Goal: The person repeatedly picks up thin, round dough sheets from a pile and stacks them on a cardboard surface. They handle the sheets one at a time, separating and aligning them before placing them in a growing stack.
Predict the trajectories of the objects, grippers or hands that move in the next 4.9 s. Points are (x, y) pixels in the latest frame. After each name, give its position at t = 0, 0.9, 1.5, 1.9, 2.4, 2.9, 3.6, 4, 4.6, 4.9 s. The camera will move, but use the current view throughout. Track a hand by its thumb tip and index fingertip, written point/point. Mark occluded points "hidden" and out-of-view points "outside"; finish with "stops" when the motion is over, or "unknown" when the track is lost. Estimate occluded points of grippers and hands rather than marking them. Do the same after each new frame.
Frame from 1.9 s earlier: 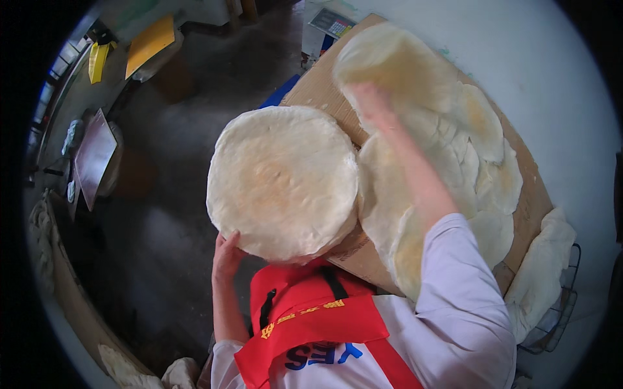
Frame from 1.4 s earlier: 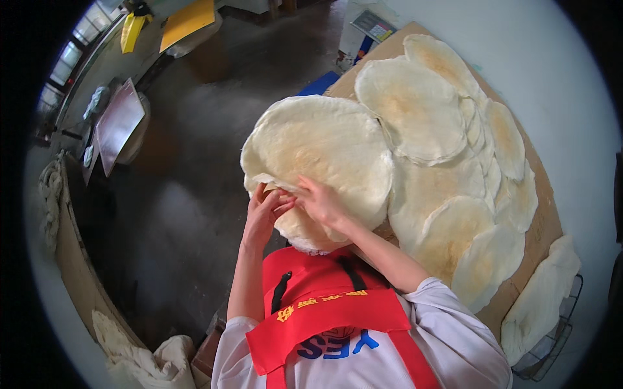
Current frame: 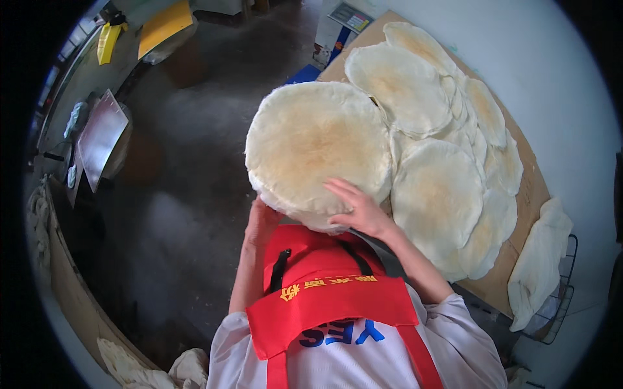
stack of round dough sheets: (318, 156) (310, 177) (299, 167) (291, 167) (288, 177) (293, 184) (295, 166) (288, 170) (292, 167) (298, 165)
thin round dough sheet: hidden (317, 134) (453, 50) (406, 127) stops
thin round dough sheet: hidden hidden hidden hidden (298, 142) (297, 141) (446, 16) (383, 84) stops
left hand: (257, 197)/(276, 181) (283, 197)/(277, 187) (240, 208)/(241, 195) (266, 215)/(257, 188) (272, 207)/(262, 179) (264, 206)/(257, 193) (247, 212)/(243, 199) (265, 220)/(248, 187) (275, 203)/(258, 174) (282, 184)/(265, 169)
right hand: (342, 215)/(341, 187) (335, 163)/(331, 159) (478, 5)/(475, 2) (347, 176)/(346, 145) (310, 183)/(311, 179) (311, 155)/(307, 155) outside (318, 176)/(310, 143) (317, 159)/(314, 157) (299, 180)/(291, 168)

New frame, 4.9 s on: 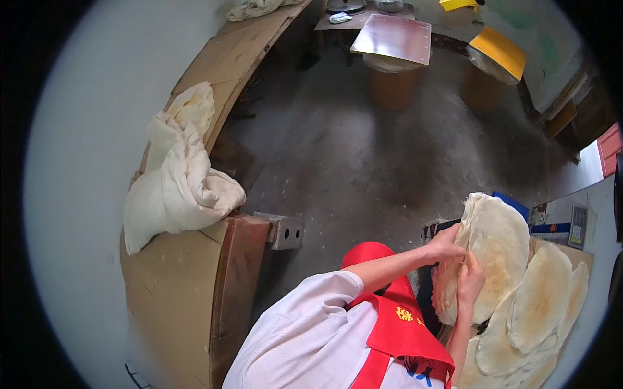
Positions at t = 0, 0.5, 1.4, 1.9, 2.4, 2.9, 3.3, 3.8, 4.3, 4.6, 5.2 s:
stack of round dough sheets: (479, 258) (461, 248) (473, 245) (482, 245) (485, 247) (480, 246) (452, 235) (464, 238) (474, 237) (473, 237) (460, 244)
thin round dough sheet: (496, 251) (525, 269) (488, 357) stops
thin round dough sheet: hidden hidden hidden hidden hidden (488, 243) (523, 245) (582, 259) (523, 305) stops
left hand: (462, 251)/(466, 229) (432, 222)/(441, 211) (420, 228)/(431, 218) (442, 237)/(456, 222) (451, 240)/(463, 225) (448, 236)/(453, 226) (416, 217)/(420, 211) (413, 225)/(420, 214) (439, 234)/(445, 218) (442, 239)/(449, 219) (438, 238)/(444, 218)
right hand: (468, 263)/(473, 252) (555, 278)/(555, 274) (472, 352)/(485, 338) (440, 263)/(463, 245) (456, 256)/(467, 248) (456, 251)/(462, 245) (562, 253)/(558, 255) (572, 289)/(572, 285) (433, 264)/(456, 243) (437, 265)/(452, 244) (460, 259)/(464, 254)

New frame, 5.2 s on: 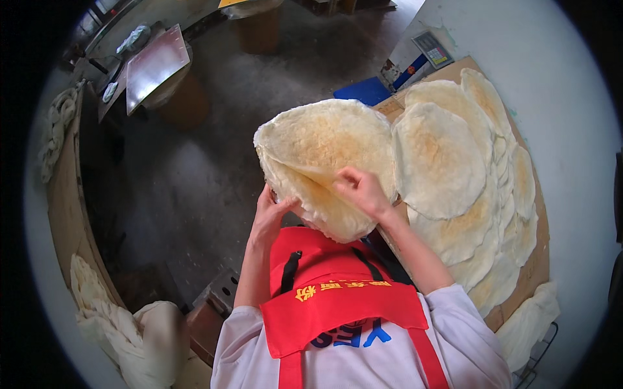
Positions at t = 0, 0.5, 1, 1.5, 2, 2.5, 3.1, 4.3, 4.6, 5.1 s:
stack of round dough sheets: (323, 180) (325, 179) (326, 174) (324, 170) (319, 177) (252, 189) (248, 172) (401, 172) (395, 175) (363, 169)
thin round dough sheet: (331, 151) (332, 150) (329, 155) (329, 154) (400, 126) (514, 79) (421, 188) (465, 202) stops
thin round dough sheet: hidden hidden hidden hidden hidden hidden hidden hidden (389, 167) (509, 151)
left hand: (298, 199)/(289, 175) (302, 188)/(291, 170) (306, 194)/(292, 173) (288, 195)/(286, 182) (264, 189)/(268, 178) (178, 206)/(175, 193) (195, 159)/(189, 135) (363, 202)/(364, 187) (353, 197)/(352, 191) (302, 183)/(302, 169)
right hand: (338, 190)/(339, 182) (331, 197)/(325, 195) (323, 195)/(329, 200) (319, 195)/(316, 192) (440, 79)/(428, 76) (517, 62)/(517, 66) (379, 229)/(387, 214) (377, 223)/(381, 192) (373, 212)/(375, 200) (557, 175)/(554, 183)

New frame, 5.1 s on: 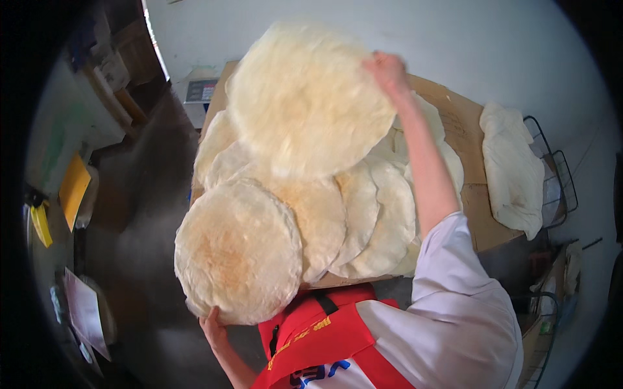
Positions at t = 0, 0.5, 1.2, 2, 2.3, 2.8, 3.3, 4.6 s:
stack of round dough sheets: (238, 251) (237, 252) (226, 256) (232, 281) (230, 275) (229, 268) (235, 266) (222, 279)
thin round dough sheet: (311, 99) (365, 117) stops
thin round dough sheet: hidden hidden (231, 241) (234, 240) (248, 192) (462, 90) (459, 188) (459, 188)
left hand: (215, 308)/(207, 298) (212, 323)/(202, 304) (225, 301)/(212, 286) (218, 305)/(211, 297) (201, 310)/(194, 301) (188, 314)/(186, 302) (199, 315)/(190, 297) (199, 312)/(192, 301)
right hand: (360, 63)/(367, 72) (303, 181)/(299, 157) (241, 298)/(232, 282) (241, 257)/(247, 256) (269, 149)/(282, 150) (506, 105)/(501, 96) (308, 246)/(304, 224) (255, 192)/(261, 195)

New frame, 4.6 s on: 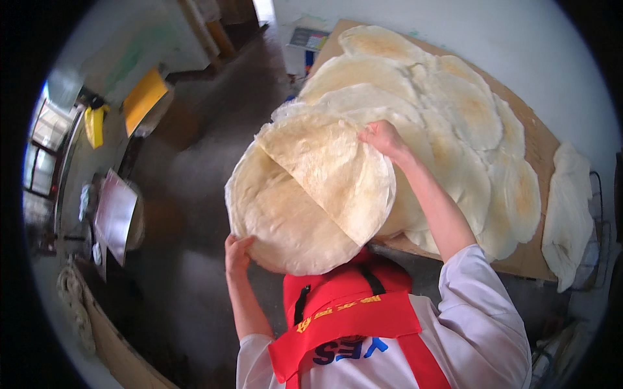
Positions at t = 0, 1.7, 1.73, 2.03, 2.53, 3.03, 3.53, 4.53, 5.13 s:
stack of round dough sheets: (290, 212) (301, 204) (300, 204) (281, 217) (283, 207) (285, 204) (286, 162) (363, 194) (370, 185)
thin round dough sheet: (331, 170) (527, 155) stops
thin round dough sheet: hidden (315, 185) (314, 185) (311, 190) (434, 78) (518, 94) (506, 109) stops
left hand: (252, 238)/(248, 225) (272, 226)/(265, 209) (271, 225)/(265, 210) (252, 226)/(251, 217) (233, 227)/(233, 215) (232, 227)/(228, 218) (203, 250)/(190, 232) (320, 219)/(322, 203) (331, 195)/(333, 189)
right hand: (361, 135)/(364, 140) (282, 231)/(281, 220) (284, 229)/(285, 222) (309, 190)/(308, 188) (489, 47)/(491, 48) (483, 90)/(483, 80) (384, 142)/(373, 110) (375, 182)/(378, 159) (347, 218)/(342, 208)

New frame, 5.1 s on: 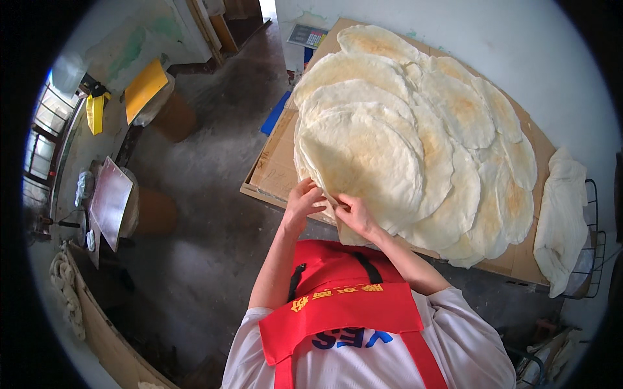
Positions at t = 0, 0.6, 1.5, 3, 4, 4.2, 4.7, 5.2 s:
stack of round dough sheets: (358, 177) (356, 178) (328, 190) (232, 187) (378, 163) (385, 161) (409, 243) (475, 222)
thin round dough sheet: hidden (362, 170) (360, 171) (339, 156) (331, 137) stops
left hand: (319, 185)/(321, 179) (326, 182)/(324, 174) (305, 184)/(306, 179) (197, 176)/(198, 158) (346, 203)/(345, 200) (362, 191)/(360, 186) (423, 279)/(411, 256) (463, 282)/(459, 268)
right hand: (335, 208)/(329, 198) (326, 194)/(332, 173) (354, 173)/(354, 179) (340, 203)/(340, 192) (428, 183)/(440, 167) (426, 183)/(438, 164) (427, 247)/(424, 223) (493, 205)/(498, 176)

